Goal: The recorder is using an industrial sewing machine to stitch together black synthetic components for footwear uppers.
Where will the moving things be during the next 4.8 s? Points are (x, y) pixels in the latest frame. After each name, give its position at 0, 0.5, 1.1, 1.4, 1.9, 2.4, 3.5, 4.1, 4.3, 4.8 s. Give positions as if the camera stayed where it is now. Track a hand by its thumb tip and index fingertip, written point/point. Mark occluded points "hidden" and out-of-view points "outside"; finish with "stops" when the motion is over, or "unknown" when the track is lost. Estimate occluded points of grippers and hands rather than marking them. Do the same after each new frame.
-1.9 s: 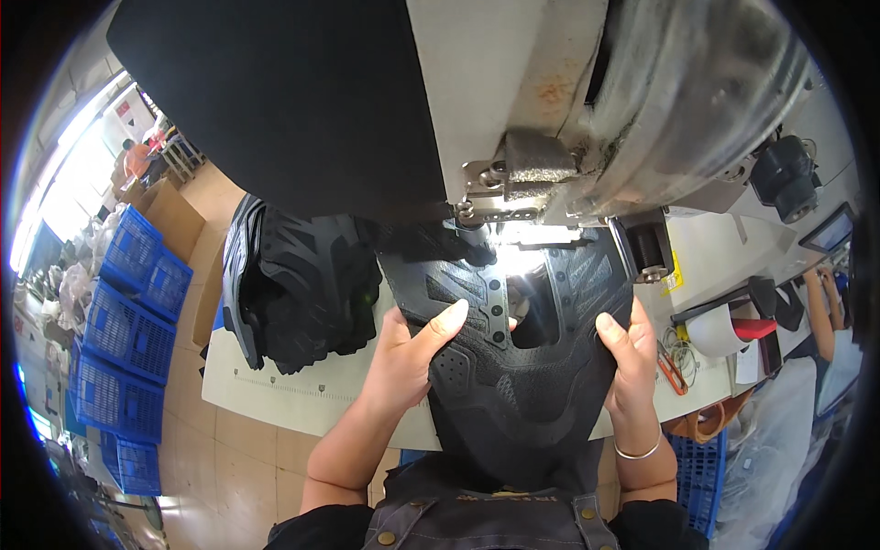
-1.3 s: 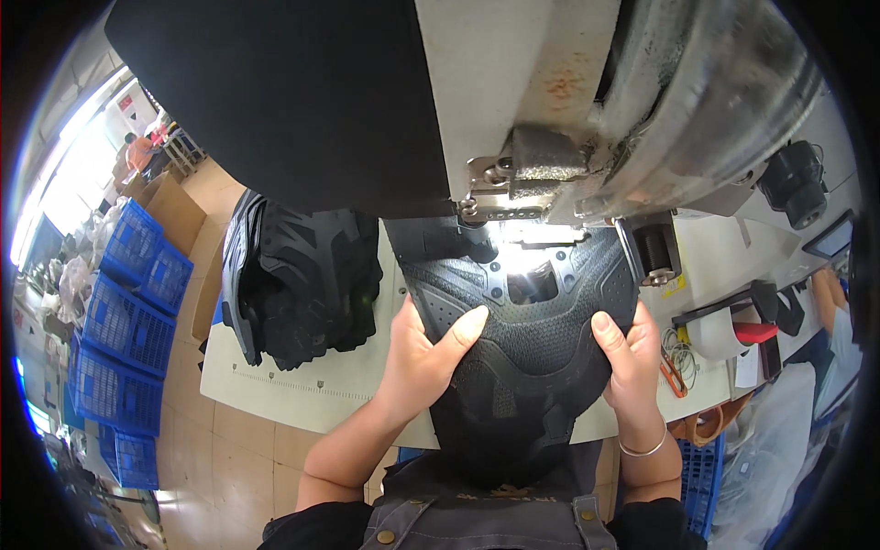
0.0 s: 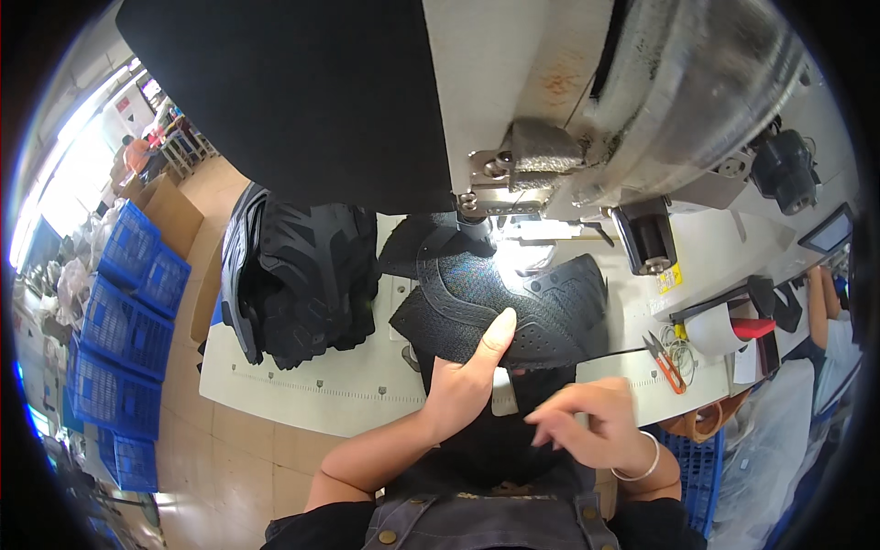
black synthetic shoe upper: (498, 286) (513, 291) (510, 285) (509, 285) (506, 306) (494, 297) (506, 259) (337, 236) (269, 206) (307, 265)
left hand: (511, 318)/(518, 313) (498, 310)/(502, 314) (490, 289)/(489, 291) (481, 274)/(489, 286) (521, 359)/(529, 364) (445, 350)/(455, 345) (435, 241)/(439, 243) (354, 180)/(348, 179) (224, 218)/(235, 227) (370, 364)/(355, 337)
right hand: (557, 402)/(548, 406) (611, 265)/(605, 243) (609, 261)/(605, 239) (606, 271)/(602, 249) (589, 334)/(584, 304) (573, 363)/(583, 308) (607, 285)/(598, 264) (586, 185)/(571, 179) (585, 199)/(578, 202) (568, 326)/(574, 307)

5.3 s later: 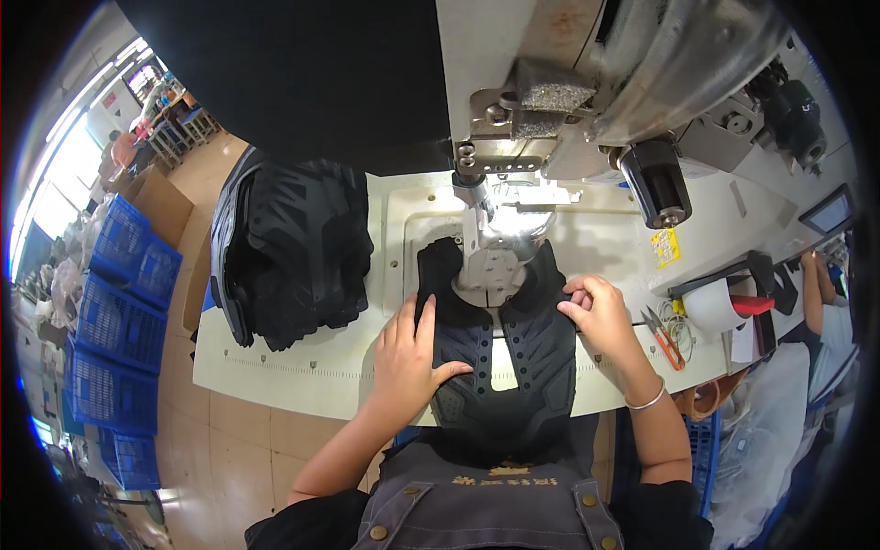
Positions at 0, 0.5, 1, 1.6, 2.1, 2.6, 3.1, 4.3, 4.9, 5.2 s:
black synthetic shoe upper: (503, 362) (500, 362) (527, 374) (516, 326) (518, 324) (520, 304) (519, 252) (490, 257) (505, 256) (503, 255)
left hand: (468, 370)/(431, 300) (467, 368)/(432, 298) (459, 367)/(467, 363) (451, 292)/(480, 266) (457, 281)/(483, 254) (475, 299)/(454, 262) (467, 225)/(457, 200) (483, 272)/(488, 261) (476, 252)/(469, 218) (467, 229)/(467, 216)
right hand: (562, 308)/(570, 294) (569, 322)/(580, 306) (600, 321)/(589, 299) (624, 272)/(616, 249) (614, 273)/(603, 254) (594, 300)/(592, 275) (587, 238)/(581, 216) (614, 269)/(612, 244) (607, 236)/(604, 207) (604, 242)/(603, 209)

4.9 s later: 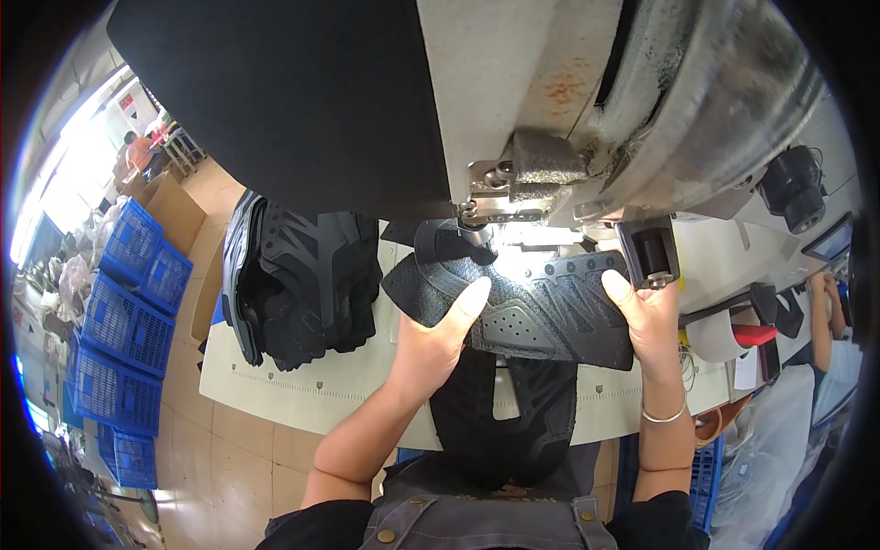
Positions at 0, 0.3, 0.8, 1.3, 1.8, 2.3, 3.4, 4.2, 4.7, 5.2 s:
black synthetic shoe upper: (509, 291) (507, 291) (504, 309) (478, 307) (508, 297) (496, 269) (281, 256) (300, 274) stops
black synthetic shoe upper: (505, 421) (505, 421) (505, 421) (505, 421) (505, 421) (505, 421) (505, 421) (502, 389) (513, 430) (504, 367)
left hand: (481, 289)/(475, 255) (472, 267)/(472, 252) (511, 363)/(516, 345) (446, 351)/(451, 324) (448, 324)/(449, 319) (450, 263)/(450, 258) (218, 280)/(211, 280) (242, 292)/(233, 284) (469, 392)/(492, 402) (459, 308)/(488, 287)
right hand: (610, 274)/(608, 244) (606, 280)/(607, 246) (578, 353)/(579, 311) (574, 319)/(571, 269) (612, 302)/(606, 283) (615, 266)/(611, 246) (574, 281)/(566, 271) (579, 351)/(591, 317) (589, 353)/(582, 317) (607, 304)/(595, 268)

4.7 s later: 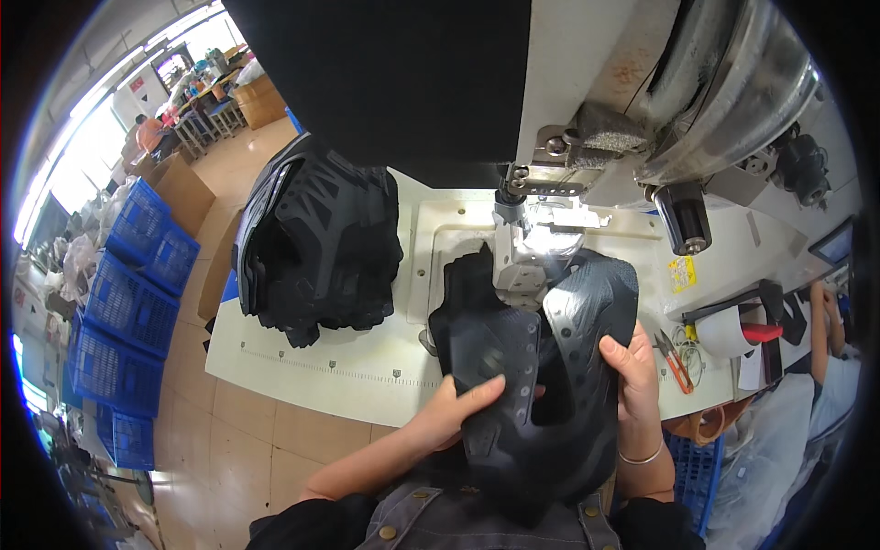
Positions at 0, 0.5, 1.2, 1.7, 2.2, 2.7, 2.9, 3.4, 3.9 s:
black synthetic shoe upper: (543, 406) (548, 335) (553, 326) (564, 276) (562, 265) (549, 271) (531, 270) (552, 268) (553, 274)
left hand: (489, 373)/(510, 385) (491, 284)/(517, 267) (501, 318)/(489, 282) (504, 255)/(501, 224) (484, 242)/(488, 222) (540, 323)/(550, 309) (528, 306)/(538, 308) (511, 280)/(512, 281) (493, 247)/(502, 258)
right hand: (610, 338)/(603, 304) (628, 291)/(618, 257) (614, 343)/(614, 314) (616, 280)/(612, 259) (587, 296)/(579, 288) (552, 366)/(539, 372) (635, 324)/(637, 307) (638, 251)/(636, 228) (629, 280)/(630, 252)

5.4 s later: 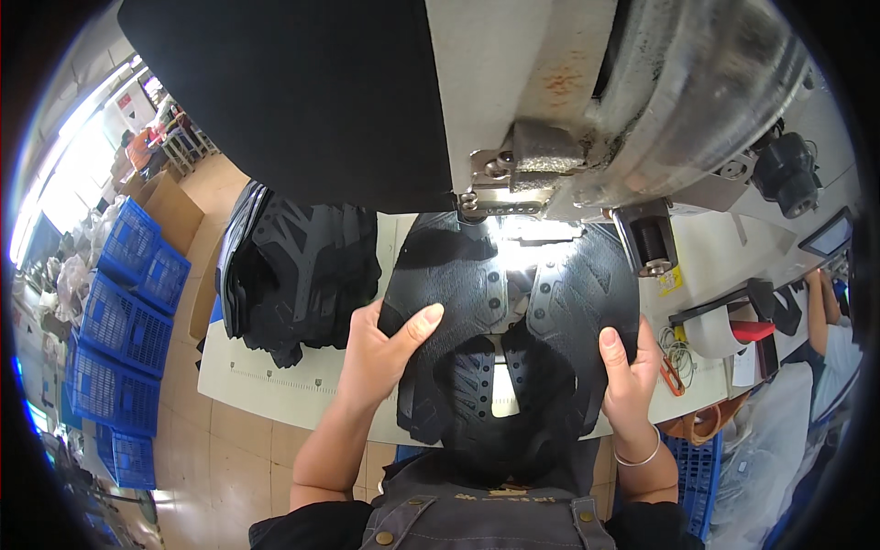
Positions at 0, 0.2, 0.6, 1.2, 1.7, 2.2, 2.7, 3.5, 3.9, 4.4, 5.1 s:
black synthetic shoe upper: (509, 291) (510, 277) (502, 262) (271, 228) (202, 275) (177, 236) (396, 365) (467, 385) (261, 249) (296, 268) (296, 268)
black synthetic shoe upper: (503, 419) (503, 419) (503, 419) (503, 419) (503, 419) (503, 419) (503, 419) (503, 419) (503, 419) (503, 419) (491, 399)
left hand: (438, 308)/(440, 303) (437, 281)/(439, 279) (405, 243)/(410, 238) (254, 239)/(236, 183) (197, 357)/(169, 269) (179, 291)/(178, 215) (313, 440)/(320, 372) (360, 447)/(360, 399) (211, 228)/(218, 210) (210, 207)/(198, 195) (447, 427)/(441, 400)
right hand: (610, 329)/(604, 311) (610, 300)/(602, 288) (606, 269)/(596, 254) (598, 225)/(593, 216) (530, 366)/(518, 345) (542, 374)/(532, 354) (477, 448)/(473, 371) (567, 425)/(568, 396) (463, 401)/(439, 352) (561, 373)/(581, 338) (580, 355)/(585, 338)

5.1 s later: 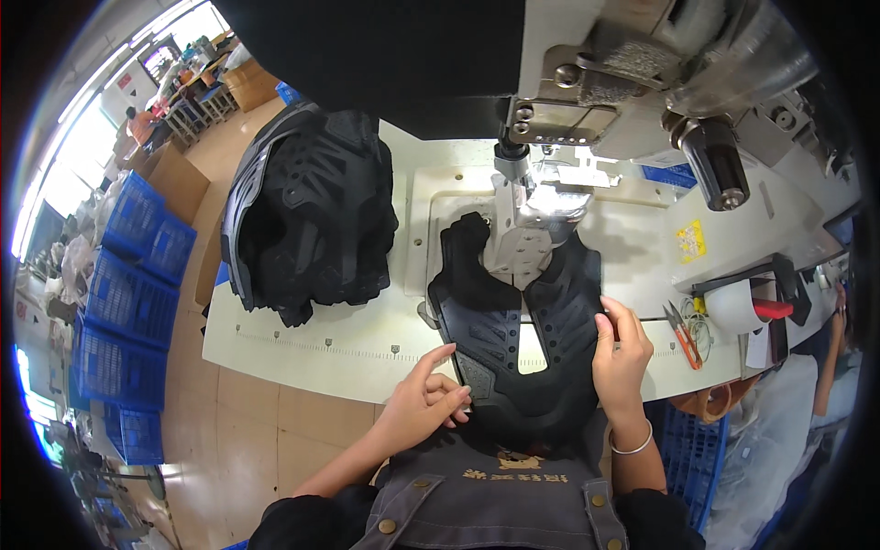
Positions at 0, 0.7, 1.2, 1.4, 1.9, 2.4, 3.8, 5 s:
black synthetic shoe upper: (525, 355) (535, 348) (548, 307) (548, 307) (549, 288) (556, 242) (527, 243) (536, 236)
left hand: (464, 389)/(457, 362) (483, 315)/(504, 291) (491, 252)/(514, 230) (487, 255)/(509, 234) (499, 264)/(485, 224) (497, 190)/(490, 167) (527, 261)/(532, 248) (518, 235)/(518, 226)
right hand: (603, 317)/(608, 300) (651, 266)/(642, 249) (631, 275)/(628, 238) (630, 293)/(631, 247) (626, 283)/(634, 241) (621, 228)/(620, 194) (595, 363)/(578, 367) (638, 220)/(633, 196)

